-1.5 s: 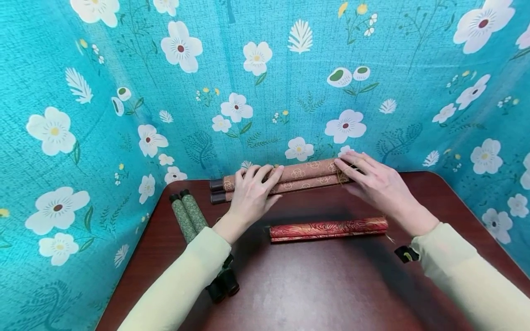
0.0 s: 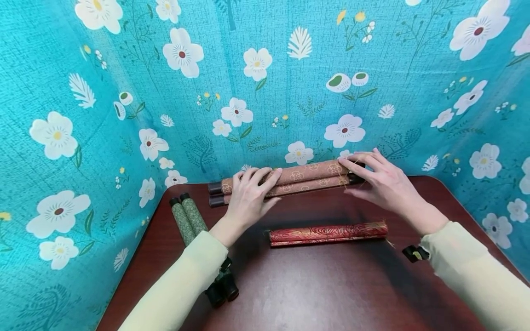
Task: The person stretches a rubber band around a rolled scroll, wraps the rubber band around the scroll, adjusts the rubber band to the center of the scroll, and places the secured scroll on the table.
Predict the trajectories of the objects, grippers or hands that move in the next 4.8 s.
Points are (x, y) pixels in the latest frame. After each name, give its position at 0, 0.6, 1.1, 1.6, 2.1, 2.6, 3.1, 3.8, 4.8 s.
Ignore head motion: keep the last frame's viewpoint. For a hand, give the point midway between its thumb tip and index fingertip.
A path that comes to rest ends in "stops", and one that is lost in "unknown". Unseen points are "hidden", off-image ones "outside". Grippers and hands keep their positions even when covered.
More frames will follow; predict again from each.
yellow rubber band: (343, 173) (346, 175) (344, 171) (344, 173) (345, 176) (345, 179) (341, 179) (342, 182) (337, 186)
right hand: (348, 176) (350, 180) (350, 172) (349, 172) (350, 177) (346, 179) (345, 182) stops

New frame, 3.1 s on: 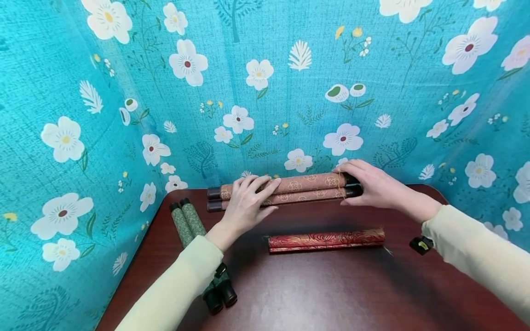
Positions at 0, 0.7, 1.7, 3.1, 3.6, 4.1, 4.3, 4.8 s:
left hand: (284, 195) (285, 196) (286, 195) (295, 194) stops

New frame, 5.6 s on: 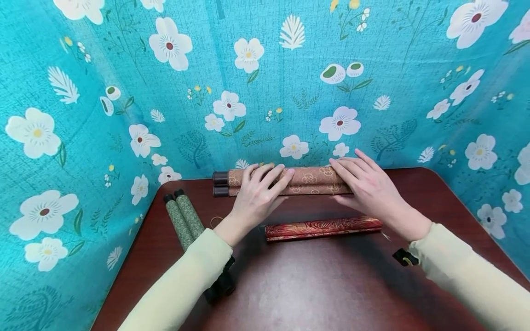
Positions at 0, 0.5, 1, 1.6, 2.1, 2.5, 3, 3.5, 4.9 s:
brown patterned scroll: (296, 181) (297, 181) (305, 177) (312, 175) (311, 175) (310, 174) (312, 172) (309, 173) (313, 180)
yellow rubber band: (335, 181) (334, 180) (337, 177) (346, 175) (345, 176) (343, 175) (343, 174) (339, 173) (335, 181)
left hand: (296, 184) (297, 184) (295, 182) (286, 178) (281, 173) (281, 173) (285, 171) (282, 172) (290, 180)
right hand: (334, 177) (329, 180) (339, 176) (348, 174) (347, 174) (348, 170) (338, 172) (342, 168) (337, 178)

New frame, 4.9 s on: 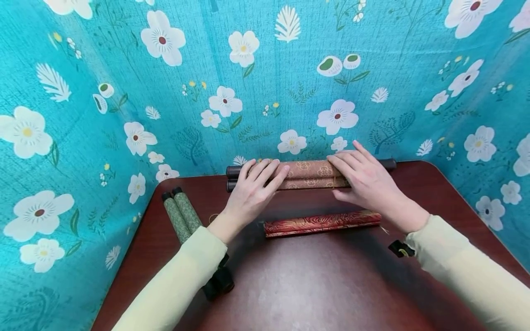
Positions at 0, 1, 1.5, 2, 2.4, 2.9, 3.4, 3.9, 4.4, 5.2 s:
yellow rubber band: (333, 176) (329, 178) (325, 178) (322, 179) (322, 179) (318, 179) (313, 176) (314, 177) (311, 177) (310, 179)
right hand: (335, 173) (327, 174) (331, 176) (320, 177) (327, 178) (319, 176) (321, 174) (311, 175) (315, 177) (317, 178)

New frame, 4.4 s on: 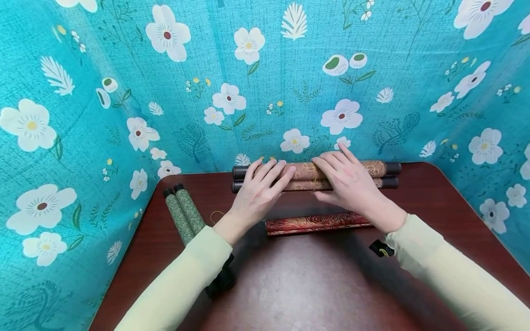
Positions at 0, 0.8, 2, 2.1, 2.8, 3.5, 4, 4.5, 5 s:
brown patterned scroll: (316, 177) (319, 179) (323, 219) (326, 224) (332, 244) stops
yellow rubber band: (315, 177) (313, 180) (321, 220) (323, 224) (329, 245) stops
left hand: (294, 178) (296, 183) (306, 222) (309, 227) (316, 246) (316, 246) (297, 220) (274, 202) (252, 197)
right hand: (319, 177) (321, 178) (334, 185) (333, 186) (332, 192) (335, 199) (337, 204) (335, 206) (332, 207)

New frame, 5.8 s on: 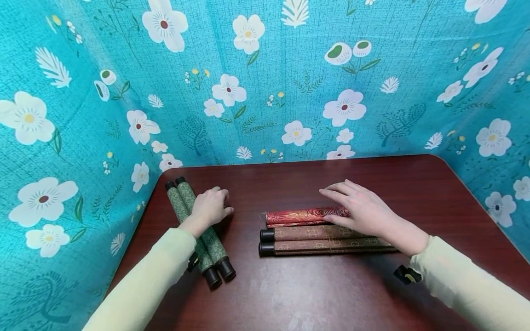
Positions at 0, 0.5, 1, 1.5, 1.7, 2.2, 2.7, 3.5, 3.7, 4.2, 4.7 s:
yellow rubber band: hidden hidden hidden (240, 197) (251, 192) (281, 188) (295, 186) (297, 185) (298, 184) (302, 184) (295, 183)
left hand: (233, 207) (230, 212) (230, 209) (243, 197) (254, 193) (284, 187) (299, 184) (296, 185) (294, 186) (299, 184) (299, 169)
right hand: (327, 205) (326, 207) (326, 208) (321, 207) (317, 205) (308, 196) (304, 185) (309, 184) (313, 181) (320, 183) (305, 195)

